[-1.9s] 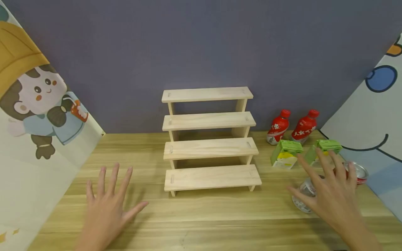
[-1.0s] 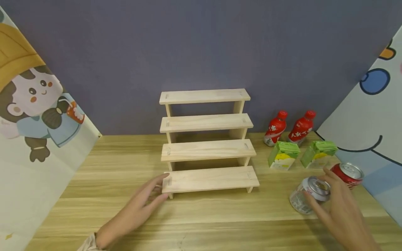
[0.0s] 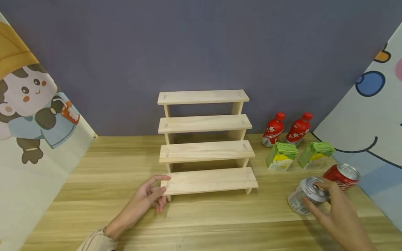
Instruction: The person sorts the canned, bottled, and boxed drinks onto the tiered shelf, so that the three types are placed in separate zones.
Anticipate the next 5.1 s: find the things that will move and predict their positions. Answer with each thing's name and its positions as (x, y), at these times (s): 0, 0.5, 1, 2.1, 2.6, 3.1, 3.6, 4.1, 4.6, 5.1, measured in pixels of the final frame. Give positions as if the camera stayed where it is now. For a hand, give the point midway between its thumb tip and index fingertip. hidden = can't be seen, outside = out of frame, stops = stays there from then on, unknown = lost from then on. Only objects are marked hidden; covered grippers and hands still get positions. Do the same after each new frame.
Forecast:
silver soda can: (307, 196) (306, 195) (305, 193) (285, 171) (270, 158) (255, 136) (236, 120) (214, 101) (197, 88) (190, 82)
right hand: (313, 195) (310, 192) (310, 190) (293, 170) (279, 158) (261, 136) (242, 116) (217, 94) (196, 77) (187, 68)

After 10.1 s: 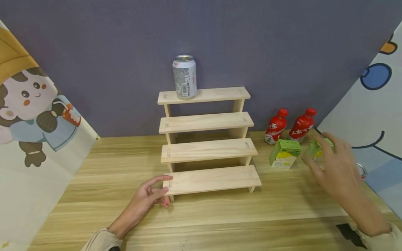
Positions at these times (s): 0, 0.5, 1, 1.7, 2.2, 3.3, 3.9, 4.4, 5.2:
red cola can: (361, 172) (361, 172) (337, 175) (342, 176) (339, 175) (340, 171) (338, 158) (329, 152) (302, 127)
right hand: (313, 146) (334, 152) (343, 166) (348, 171) (346, 172) (348, 166) (346, 153) (334, 148) (309, 127)

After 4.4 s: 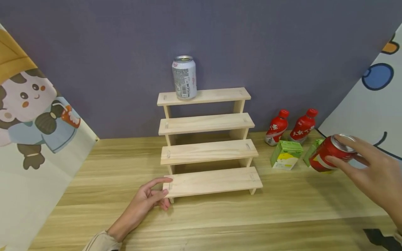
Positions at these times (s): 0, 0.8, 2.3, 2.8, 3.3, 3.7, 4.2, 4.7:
red cola can: (332, 153) (306, 129) (250, 89) (240, 78) (234, 76) stops
right hand: (336, 149) (311, 128) (251, 79) (239, 66) (232, 62) (233, 61) (234, 61) (242, 69)

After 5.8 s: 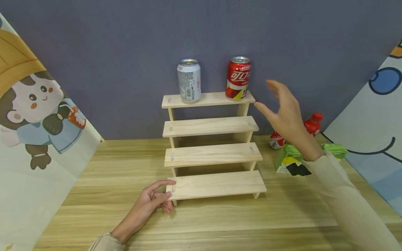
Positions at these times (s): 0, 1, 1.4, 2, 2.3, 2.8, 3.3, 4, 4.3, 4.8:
right hand: (264, 92) (276, 129) (283, 138) (287, 144) (288, 145) (292, 153) stops

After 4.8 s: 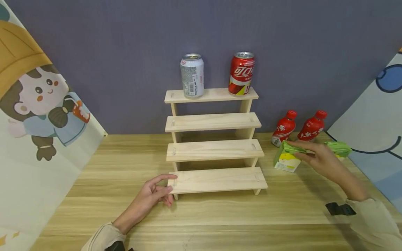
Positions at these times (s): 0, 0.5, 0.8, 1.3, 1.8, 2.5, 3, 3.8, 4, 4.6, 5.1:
green and yellow juice box: (289, 157) (289, 151) (290, 149) (291, 142) (284, 131) (255, 126) (237, 121) (205, 112) (199, 111) (195, 109) (195, 109)
right hand: (295, 151) (297, 146) (299, 144) (301, 137) (297, 127) (263, 118) (242, 112) (206, 101) (199, 99) (194, 97) (194, 96)

